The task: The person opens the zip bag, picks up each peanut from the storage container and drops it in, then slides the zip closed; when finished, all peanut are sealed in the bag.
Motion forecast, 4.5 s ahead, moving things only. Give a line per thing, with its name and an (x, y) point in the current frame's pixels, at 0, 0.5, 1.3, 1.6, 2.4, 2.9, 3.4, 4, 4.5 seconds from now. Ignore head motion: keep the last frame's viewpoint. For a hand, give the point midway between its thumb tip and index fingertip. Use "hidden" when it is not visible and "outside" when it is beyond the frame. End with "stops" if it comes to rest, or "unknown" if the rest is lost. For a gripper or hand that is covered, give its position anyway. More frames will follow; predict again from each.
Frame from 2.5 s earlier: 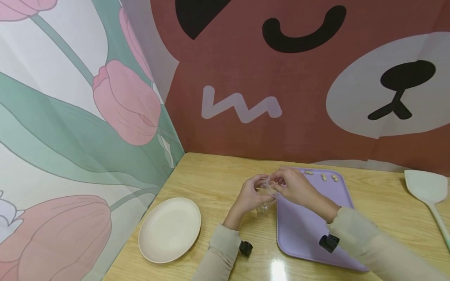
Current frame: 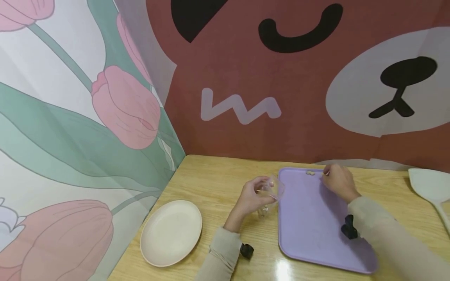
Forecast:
peanut: (326, 174) (292, 169) (273, 183) hidden hidden hidden hidden hidden hidden
peanut: (336, 178) (336, 178) (336, 178) (336, 178) hidden hidden hidden (318, 165) (278, 172)
right hand: (327, 176) (295, 171) (277, 184) (275, 185) (329, 174) (339, 179) (340, 177) (323, 170) (281, 174)

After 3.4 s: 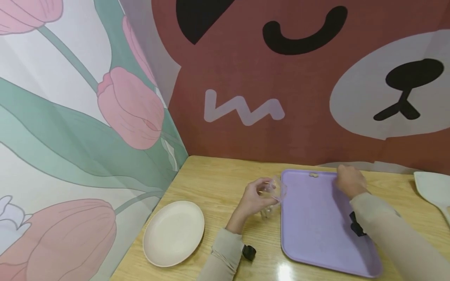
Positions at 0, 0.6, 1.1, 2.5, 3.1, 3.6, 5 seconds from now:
peanut: hidden (321, 167) (281, 173) hidden hidden hidden hidden
peanut: (314, 176) (314, 176) (314, 176) (314, 176) (314, 175) (313, 174) (280, 176)
right hand: (344, 180) (326, 172) (284, 176) (278, 185) (311, 170) (315, 176) (283, 178)

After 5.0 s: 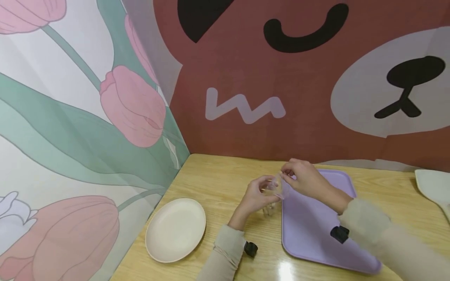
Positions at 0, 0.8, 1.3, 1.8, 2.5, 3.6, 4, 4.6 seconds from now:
clear zip bag: (271, 197) (271, 197) (273, 193) (284, 190) (291, 198) (288, 194) (288, 198) (294, 198)
peanut: (281, 173) (276, 183) hidden hidden hidden hidden hidden hidden
left hand: (281, 188) (281, 188) (279, 180) (271, 173) (282, 179) stops
right hand: (283, 175) (280, 188) (286, 189) (306, 177) (305, 181) (293, 183) (296, 185) (307, 184)

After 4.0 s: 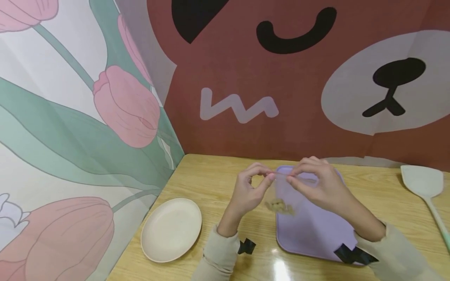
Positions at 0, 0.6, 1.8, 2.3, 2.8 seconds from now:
clear zip bag: (283, 194) (288, 194) (288, 197) (292, 194) (261, 210)
left hand: (277, 177) (279, 177) (281, 178) (275, 176) (248, 195)
right hand: (290, 181) (300, 181) (292, 183) (314, 185) (282, 199)

